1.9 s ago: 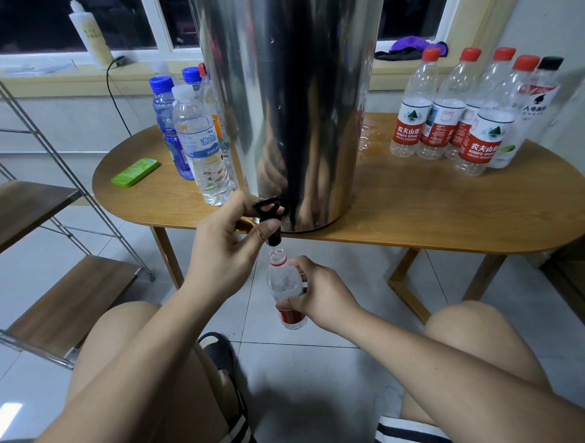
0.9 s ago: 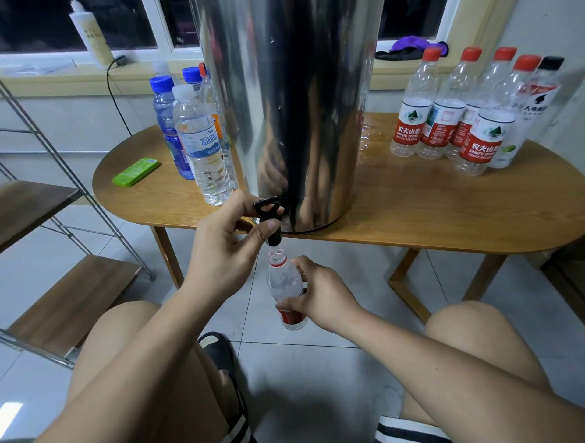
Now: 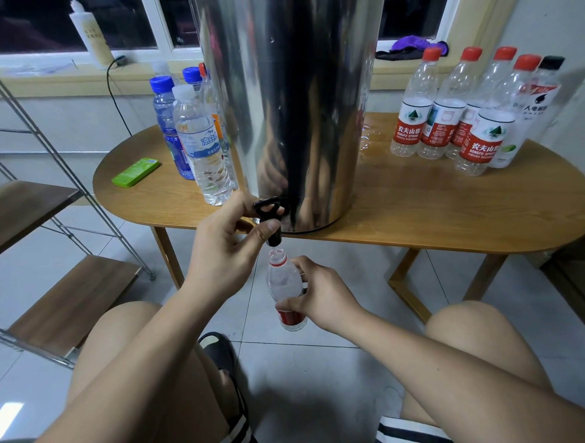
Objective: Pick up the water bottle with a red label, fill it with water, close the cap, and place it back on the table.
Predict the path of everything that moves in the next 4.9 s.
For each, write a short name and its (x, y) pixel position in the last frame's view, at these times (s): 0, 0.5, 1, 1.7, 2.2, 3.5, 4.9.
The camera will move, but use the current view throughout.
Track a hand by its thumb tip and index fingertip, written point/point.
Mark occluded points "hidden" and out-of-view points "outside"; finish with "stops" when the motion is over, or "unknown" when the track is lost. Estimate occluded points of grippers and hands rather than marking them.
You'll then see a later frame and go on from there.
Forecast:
clear water bottle with red label: (287, 291) (286, 293) (286, 293) (286, 293) (287, 293) (288, 311) (291, 316)
red bottle cap: hidden hidden hidden hidden (237, 211) (263, 263) (266, 280)
left hand: (274, 220)/(273, 210) (274, 220)/(273, 210) (273, 221)/(273, 211) (273, 220)/(269, 206) (226, 191)/(242, 193) (268, 266)/(264, 255) (274, 296)/(275, 270)
right hand: (274, 305)/(286, 270) (275, 307)/(287, 271) (274, 307)/(287, 272) (274, 306)/(286, 271) (277, 308)/(287, 272) (277, 325)/(287, 286) (280, 332)/(292, 294)

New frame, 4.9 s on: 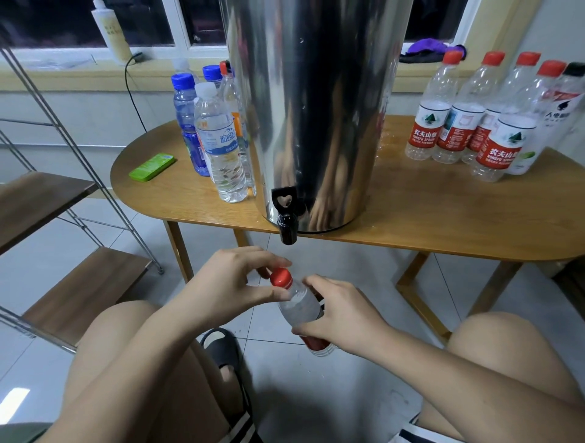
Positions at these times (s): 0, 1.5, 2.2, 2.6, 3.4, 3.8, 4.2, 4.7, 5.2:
clear water bottle with red label: (303, 315) (312, 299) (277, 275) (195, 188) (226, 146) stops
red bottle cap: (282, 278) (308, 253) (275, 224) (164, 129) (211, 86) stops
left hand: (289, 294)/(289, 268) (307, 314)/(301, 271) (289, 307)/(284, 276) (223, 217)/(208, 199) (239, 172)/(224, 161) (240, 205)/(226, 198) (279, 244)/(275, 248) (292, 248)/(290, 250) (288, 253)/(285, 254)
right hand: (291, 330)/(303, 293) (299, 315)/(313, 276) (309, 302)/(316, 261) (314, 301)/(317, 279) (316, 296)/(316, 279) (340, 263)/(341, 251) (422, 197)/(429, 192) (487, 153)/(532, 149) (476, 150)/(520, 144)

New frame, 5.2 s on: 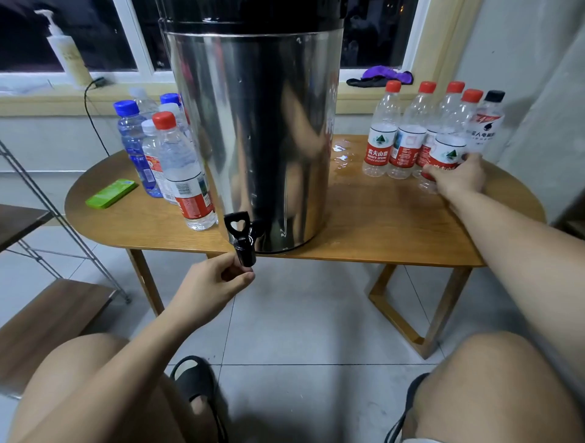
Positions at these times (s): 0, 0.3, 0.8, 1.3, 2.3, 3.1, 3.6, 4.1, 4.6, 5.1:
clear water bottle with red label: (449, 145) (440, 148) (376, 189) (287, 283) (298, 336) (286, 306) (280, 302) (280, 307) (268, 307) (268, 309)
red bottle cap: (473, 95) (463, 97) (401, 123) (277, 227) (256, 304) (249, 287) (247, 284) (210, 252) (176, 231) (172, 239)
left hand: (251, 274)/(248, 276) (251, 276)/(245, 279) (250, 274)/(243, 277) (264, 287)/(257, 278) (261, 312)/(270, 293) (258, 291)/(259, 279) (258, 274)/(252, 277) (226, 256)/(220, 249) (197, 232)/(179, 221) (197, 223)/(198, 217)
right hand: (422, 167)/(458, 161) (415, 170)/(444, 163) (352, 221)/(376, 196) (283, 323)/(299, 283) (285, 348)/(287, 299) (282, 327)/(287, 282) (280, 326)/(286, 281) (272, 321)/(283, 280) (259, 322)/(274, 283) (257, 321)/(273, 286)

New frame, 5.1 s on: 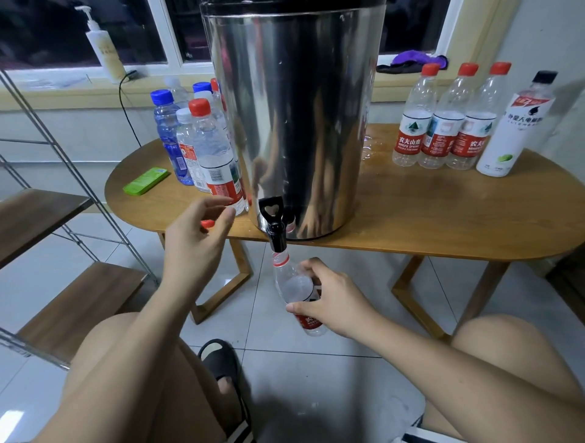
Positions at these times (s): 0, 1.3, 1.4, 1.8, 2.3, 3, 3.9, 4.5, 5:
left hand: (229, 208)/(230, 203) (277, 229)/(278, 220) stops

